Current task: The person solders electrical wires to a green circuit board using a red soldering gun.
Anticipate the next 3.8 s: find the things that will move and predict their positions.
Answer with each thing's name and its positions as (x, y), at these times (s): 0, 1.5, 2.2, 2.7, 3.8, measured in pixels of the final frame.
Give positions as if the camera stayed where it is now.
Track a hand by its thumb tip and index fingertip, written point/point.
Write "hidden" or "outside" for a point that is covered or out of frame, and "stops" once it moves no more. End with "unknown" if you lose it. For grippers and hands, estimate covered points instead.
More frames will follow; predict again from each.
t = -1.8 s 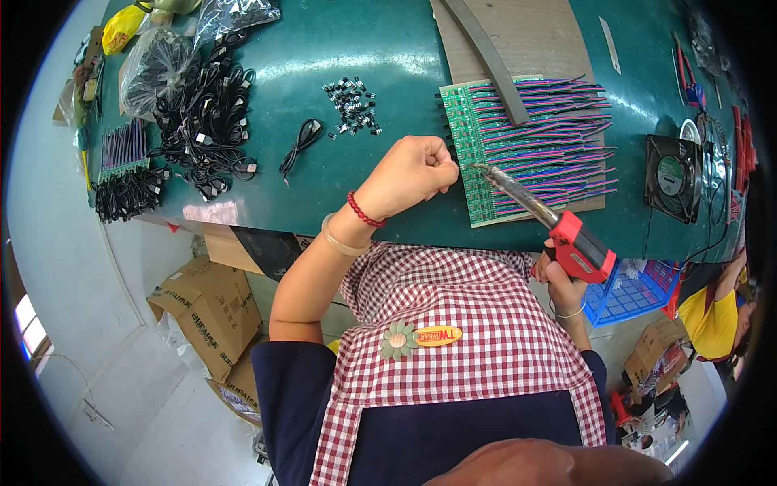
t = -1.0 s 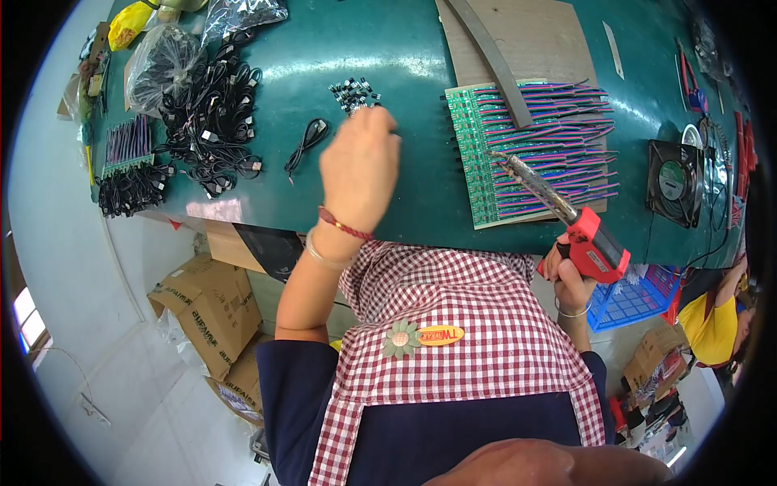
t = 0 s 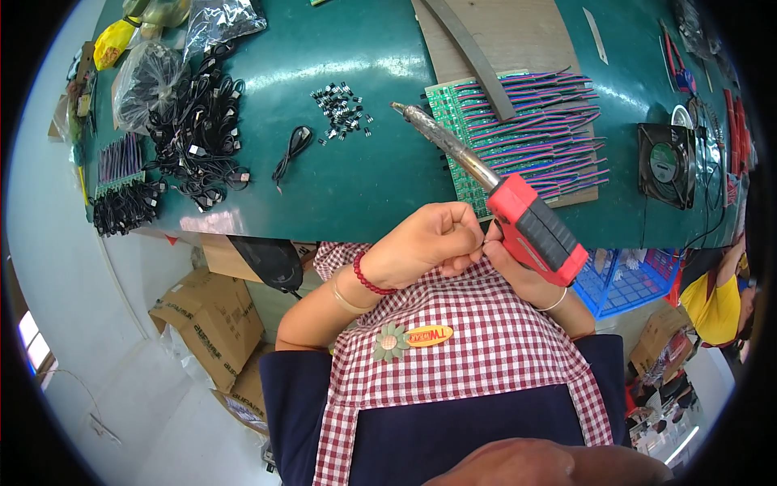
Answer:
red soldering gun: (520, 209) (563, 230) (568, 231) (571, 229) (547, 192)
small black electronic component: (483, 243) (449, 174) stops
left hand: (477, 238)/(476, 243) (445, 178)/(438, 186) (447, 177)/(438, 184) (448, 177)/(438, 185) (472, 218)/(472, 211)
right hand: (485, 248)/(488, 225) (542, 261)/(541, 238) (546, 261)/(545, 234) (548, 258)/(546, 231) (502, 239)/(515, 192)

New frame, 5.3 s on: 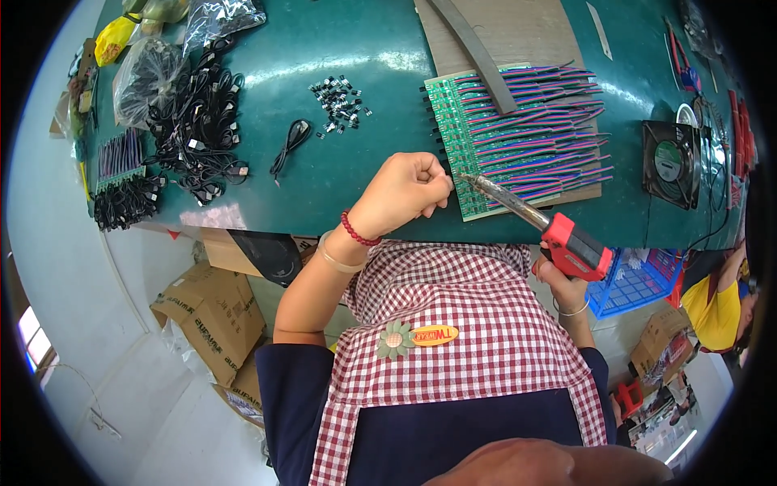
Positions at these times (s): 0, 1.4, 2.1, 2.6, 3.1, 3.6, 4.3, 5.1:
red soldering gun: (565, 238) (566, 238) (585, 236) (596, 230) (536, 204) (511, 207) (568, 250) (560, 252)
small black electronic component: hidden hidden hidden hidden (489, 243) (478, 246) (456, 191) (456, 191)
left hand: (448, 183)/(443, 190) (450, 184)/(442, 191) (421, 170)/(419, 155) (369, 134)/(364, 135) (483, 249)/(478, 241) (471, 248)/(466, 245) (451, 191)/(448, 199) (449, 192)/(444, 201)
right hand: (539, 267)/(544, 244) (544, 266)/(547, 241) (556, 263)/(559, 235) (561, 259)/(564, 227) (492, 242)/(493, 239) (484, 245)/(487, 227) (544, 282)/(541, 259) (536, 280)/(538, 269)

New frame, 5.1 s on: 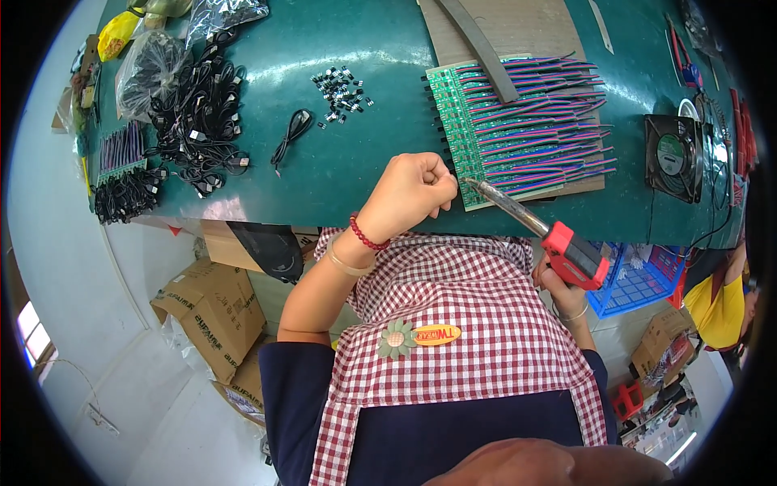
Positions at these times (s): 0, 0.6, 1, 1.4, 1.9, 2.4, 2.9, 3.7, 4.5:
red soldering gun: (563, 247) (570, 247) (571, 244) (579, 240) (585, 235) (592, 230) (599, 198) (576, 196) (543, 220)
left hand: (451, 183)/(446, 193) (453, 181)/(447, 191) (453, 181)/(447, 190) (454, 180)/(448, 190) (367, 113)/(356, 102) (371, 127)/(367, 128) (399, 162)/(395, 154) (460, 217)/(455, 211) (472, 234)/(467, 235)
right hand: (539, 274)/(540, 263) (543, 277)/(544, 257) (546, 272)/(548, 247) (554, 267)/(555, 235) (558, 266)/(557, 232) (564, 260)/(562, 225) (570, 233)/(560, 201) (533, 241)/(541, 200) (503, 241)/(504, 235)

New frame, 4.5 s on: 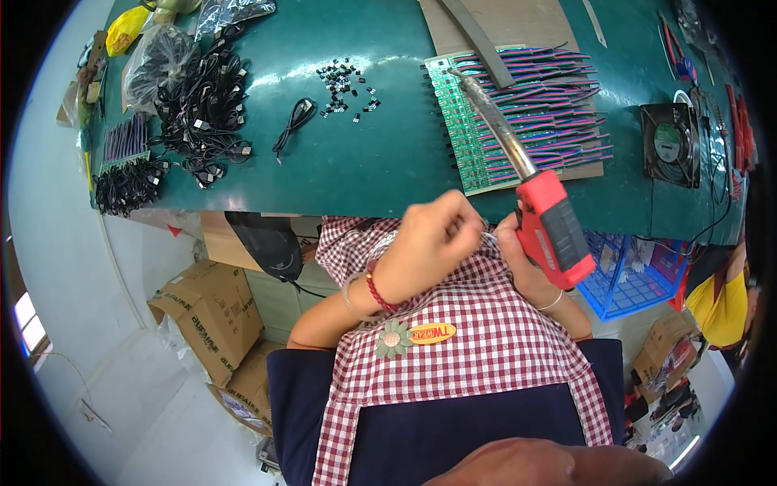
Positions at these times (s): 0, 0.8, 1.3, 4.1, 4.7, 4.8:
red soldering gun: (545, 209) (566, 243) (564, 242) (570, 247) (697, 262) (712, 272)
small black electronic component: (481, 226) (458, 176) (459, 175) (459, 176) hidden hidden
left hand: (474, 222)/(469, 224) (453, 177)/(447, 187) (455, 176)/(448, 185) (453, 178)/(447, 184) (452, 176)/(443, 183) (444, 177)/(436, 186)
right hand: (505, 231)/(506, 224) (538, 271)/(543, 254) (542, 268)/(545, 243) (545, 272)/(550, 253) (668, 270)/(677, 240) (690, 269)/(699, 244)

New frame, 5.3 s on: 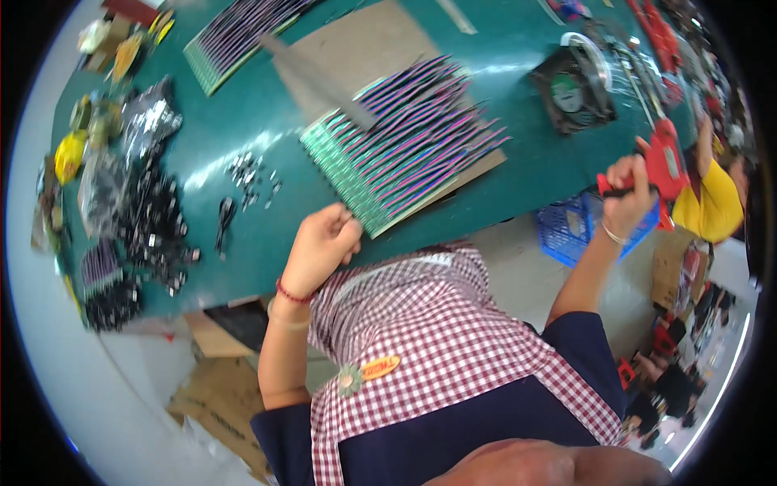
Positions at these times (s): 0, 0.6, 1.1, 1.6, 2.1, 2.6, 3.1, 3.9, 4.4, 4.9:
red soldering gun: (662, 156) (500, 239) (506, 240) (506, 241) (508, 239) (520, 234) (518, 224) (452, 226) (446, 226) (511, 236)
small black electronic component: hidden hidden hidden hidden hidden hidden hidden (416, 265) (414, 268) (375, 233)
left hand: (359, 224)/(356, 233) (362, 225)/(359, 235) (364, 226)/(361, 234) (368, 221)/(363, 231) (367, 222)/(363, 230) (366, 222)/(361, 230) (287, 197)/(278, 195) (409, 270)/(400, 265) (403, 276)/(400, 270) (368, 234)/(367, 243)
right hand: (634, 157)/(634, 139) (488, 272)/(481, 250) (491, 273)/(488, 253) (493, 274)/(486, 248) (495, 272)/(487, 248) (502, 269)/(493, 244) (501, 261)/(489, 232) (420, 269)/(421, 254) (423, 271)/(421, 255) (492, 270)/(481, 237)

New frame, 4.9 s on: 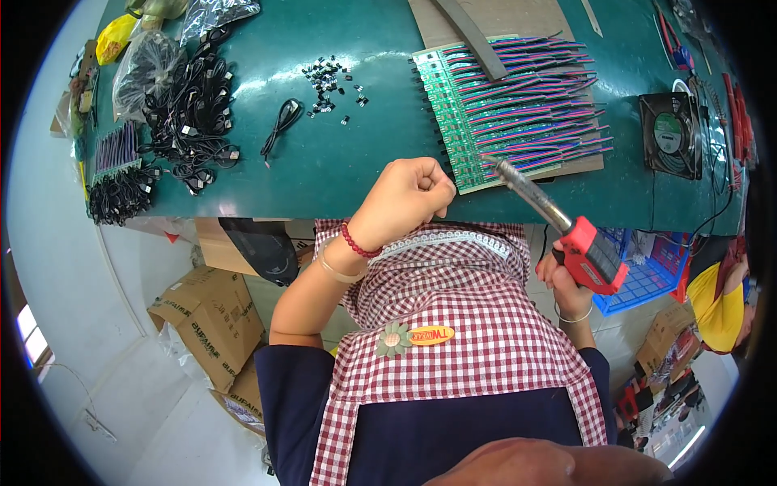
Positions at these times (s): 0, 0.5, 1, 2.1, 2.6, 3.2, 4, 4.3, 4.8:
red soldering gun: (583, 245) (563, 248) (563, 250) (565, 251) (570, 252) (571, 253) (652, 193) (657, 169) (665, 181)
left hand: (449, 188)/(443, 196) (449, 186)/(443, 195) (449, 187)/(444, 195) (453, 184)/(444, 194) (449, 186)/(443, 194) (452, 184)/(442, 192) (281, 138)/(267, 127) (241, 101)/(201, 85) (233, 73)/(208, 52)
right hand: (554, 272)/(553, 234) (538, 277)/(538, 261) (537, 276)/(540, 265) (540, 277)/(542, 254) (543, 279)/(544, 248) (545, 278)/(545, 253) (631, 217)/(620, 182) (636, 196)/(624, 158) (640, 204)/(632, 166)

